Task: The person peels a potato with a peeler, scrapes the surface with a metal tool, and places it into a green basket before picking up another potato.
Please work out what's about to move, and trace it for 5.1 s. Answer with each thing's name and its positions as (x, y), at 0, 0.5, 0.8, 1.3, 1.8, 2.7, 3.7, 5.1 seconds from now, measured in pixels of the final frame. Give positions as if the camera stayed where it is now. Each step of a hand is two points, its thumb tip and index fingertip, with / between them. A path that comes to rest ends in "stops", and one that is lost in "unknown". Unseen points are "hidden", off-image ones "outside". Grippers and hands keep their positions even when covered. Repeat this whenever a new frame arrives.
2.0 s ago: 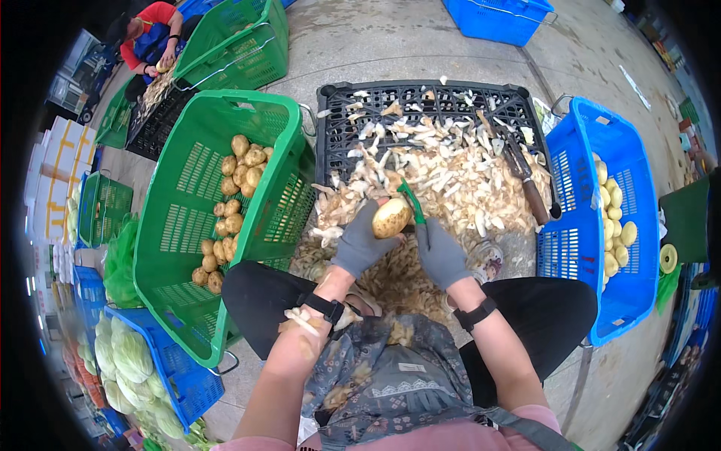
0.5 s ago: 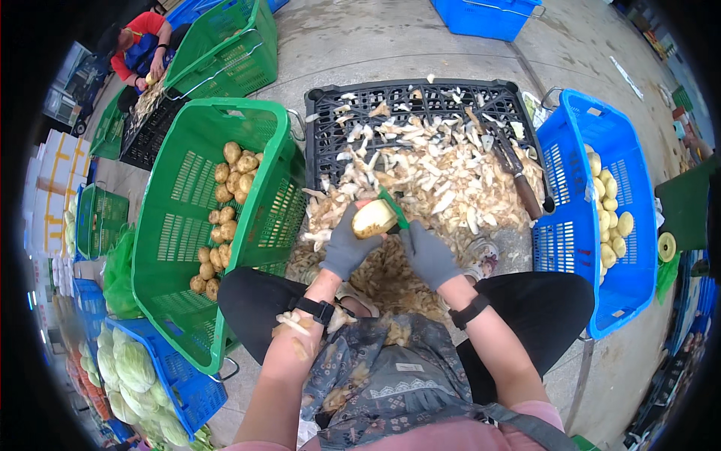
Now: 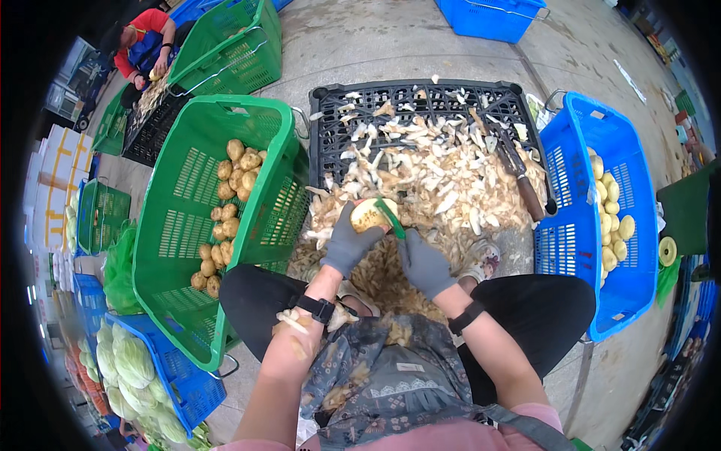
pale potato with a dark blemish: (373, 215) (401, 232) (394, 259) (392, 285) (409, 274) (425, 300) (419, 308) (436, 279)
green peeler: (391, 220) (436, 191) (432, 218) (435, 268) (446, 269) (475, 257) (458, 296) (494, 218)
left hand: (383, 229)/(367, 204) (415, 263)/(402, 207) (410, 291)/(407, 235) (385, 317)/(407, 274) (417, 310)/(411, 250) (428, 327)/(422, 269) (422, 315)/(407, 280) (435, 310)/(421, 249)
right hand: (407, 240)/(416, 238) (424, 232)/(428, 216) (433, 272)/(432, 252) (447, 296)/(459, 282) (463, 298)/(473, 282) (472, 297)/(482, 290) (473, 315)/(485, 304) (462, 266)/(466, 247)

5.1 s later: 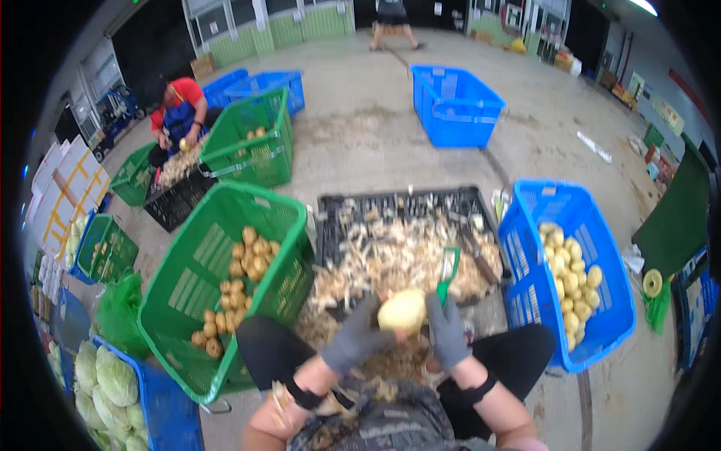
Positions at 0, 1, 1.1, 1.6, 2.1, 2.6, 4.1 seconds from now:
pale potato with a dark blemish: (402, 312) (390, 333) (389, 334) (381, 328) (374, 318) (375, 298) (379, 296)
green peeler: (446, 277) (395, 350) (396, 347) (424, 284) (435, 260) (443, 262) (443, 262)
slotted metal knife with wooden handle: (473, 245) (473, 245) (473, 245) (473, 245) (473, 245) (467, 236) (429, 238)
left hand: (403, 331)/(392, 295) (400, 362)/(393, 313) (399, 363)/(394, 314) (393, 357)/(390, 315) (381, 339)/(383, 311) (380, 305)/(377, 289) (386, 316)/(375, 280)
right hand: (422, 307)/(426, 297) (412, 365)/(415, 344) (412, 361)/(416, 340) (430, 319)/(440, 310) (448, 269)/(456, 263) (477, 263)/(489, 258) (443, 272)/(448, 266)

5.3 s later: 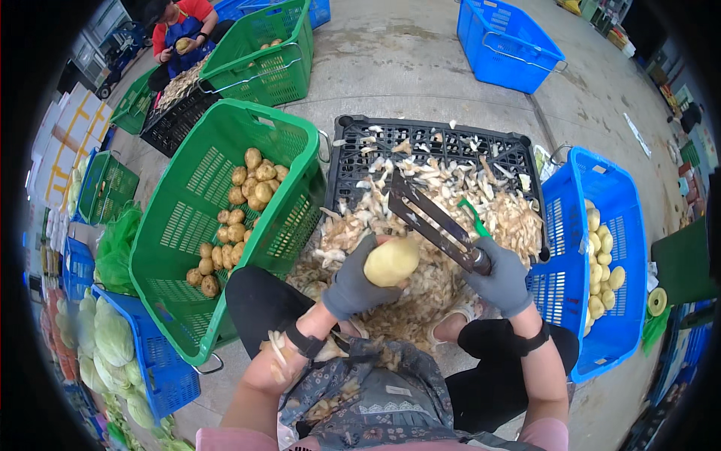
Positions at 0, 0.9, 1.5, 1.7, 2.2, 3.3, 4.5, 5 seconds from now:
pale potato with a dark blemish: (391, 263) (390, 242) hidden hidden hidden hidden hidden hidden
large oval potato: hidden hidden hidden hidden hidden (210, 252) (396, 255) (393, 260)
green peeler: (474, 219) (474, 219) (474, 219) (474, 219) (474, 219) (474, 219) (472, 216) (408, 259)
slotted metal knife with wooden handle: (443, 230) (514, 182) (521, 210) stops
left hand: (402, 289)/(395, 239) (406, 270)/(386, 232) (415, 307)/(424, 255) (202, 236)/(201, 228) (250, 295)/(253, 284) (209, 265)/(205, 243) (399, 277)/(377, 240) (400, 284)/(382, 245)
right hand: (468, 266)/(476, 252) (513, 215)/(526, 209) (604, 229)/(591, 224) (587, 228)/(575, 229) (496, 256)/(494, 250) (444, 271)/(439, 265) (472, 243)/(477, 235) (423, 282)/(429, 274)

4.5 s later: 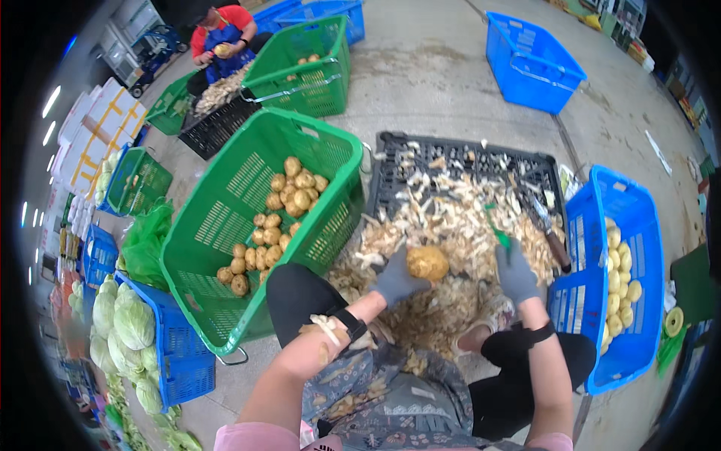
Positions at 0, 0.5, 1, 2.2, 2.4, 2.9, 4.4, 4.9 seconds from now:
large oval potato: (427, 264) (424, 268) (425, 268) (425, 262) (429, 259) (424, 252) (421, 249) (422, 245)
green peeler: (498, 230) (438, 267) (431, 268) (456, 266) (450, 262) (445, 253) (449, 254) (422, 251)
left hand: (429, 285)/(409, 250) (429, 290)/(414, 254) (428, 289)/(413, 249) (432, 281)/(418, 252) (433, 279)/(423, 244) (428, 269)/(415, 239) stops
right hand: (498, 254)/(502, 247) (452, 289)/(457, 282) (445, 288)/(450, 283) (455, 289)/(460, 283) (446, 282)/(452, 280) (448, 275)/(454, 272) (456, 272)/(462, 274) (433, 274)/(440, 267)

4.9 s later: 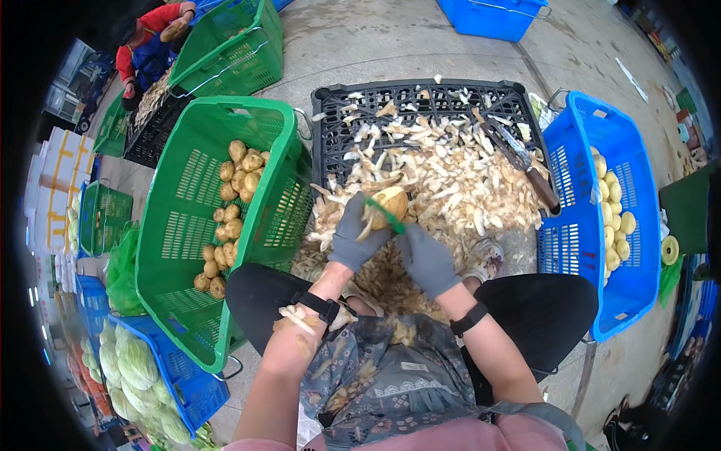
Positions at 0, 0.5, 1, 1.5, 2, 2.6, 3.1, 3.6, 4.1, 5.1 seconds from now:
large oval potato: (386, 207) (381, 215) (384, 216) (379, 219) (377, 220) (389, 218) (387, 214) (405, 254) (400, 266) (407, 279)
green peeler: (386, 216) (406, 213) (389, 217) (390, 216) (397, 210) (392, 224) (419, 215) (464, 211) (456, 227) (467, 252)
left hand: (395, 230)/(373, 199) (394, 236)/(372, 206) (397, 239)/(373, 203) (396, 241)/(367, 208) (394, 244)/(372, 207) (400, 241)/(377, 204) (404, 240)/(378, 198) (394, 285)/(414, 231) (424, 299)/(400, 240) (416, 303)/(395, 255)
right hand: (405, 239)/(412, 229) (420, 228)/(427, 228) (406, 238)/(415, 236) (407, 239)/(420, 235) (401, 237)/(410, 232) (402, 246)/(409, 239) (416, 245)/(424, 242) (438, 243)/(444, 233) (448, 278)/(456, 269) (465, 311)/(471, 293)

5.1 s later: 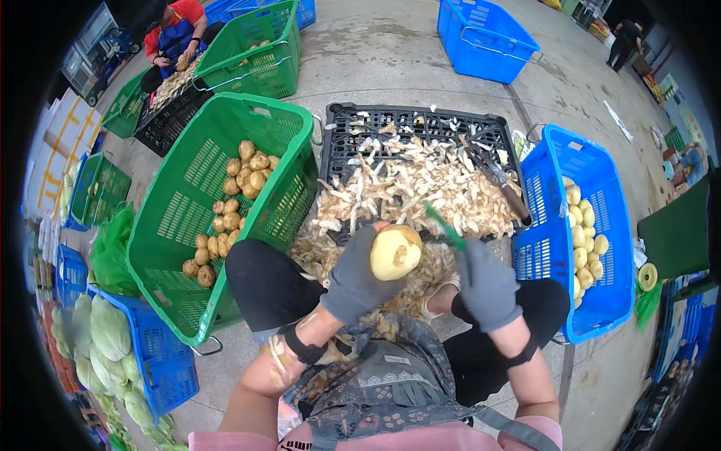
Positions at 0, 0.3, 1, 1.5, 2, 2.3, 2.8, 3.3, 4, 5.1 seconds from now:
large oval potato: (395, 253) (398, 269) (383, 274) (384, 274) (385, 281) (374, 279) (421, 294) (389, 274) (394, 274) (381, 280)
green peeler: (446, 228) (442, 245) (440, 238) (431, 244) (419, 254) (438, 243) (443, 245) (430, 278) (445, 234) (424, 276)
left hand: (401, 277)/(387, 229) (401, 288)/(391, 234) (395, 306)/(387, 248) (397, 307)/(387, 245) (391, 318)/(388, 256) (390, 317)/(386, 257) (407, 314)/(422, 241) (353, 244)/(399, 248) (366, 241)/(397, 248) (355, 244)/(392, 249)
right hand: (444, 279)/(449, 262) (448, 283)/(454, 264) (440, 288)/(451, 284) (439, 279)/(457, 280) (433, 290)/(451, 287) (439, 280)/(452, 281) (438, 284)/(417, 269) (435, 299)/(439, 283) (447, 281)/(453, 267) (435, 293)/(442, 283)

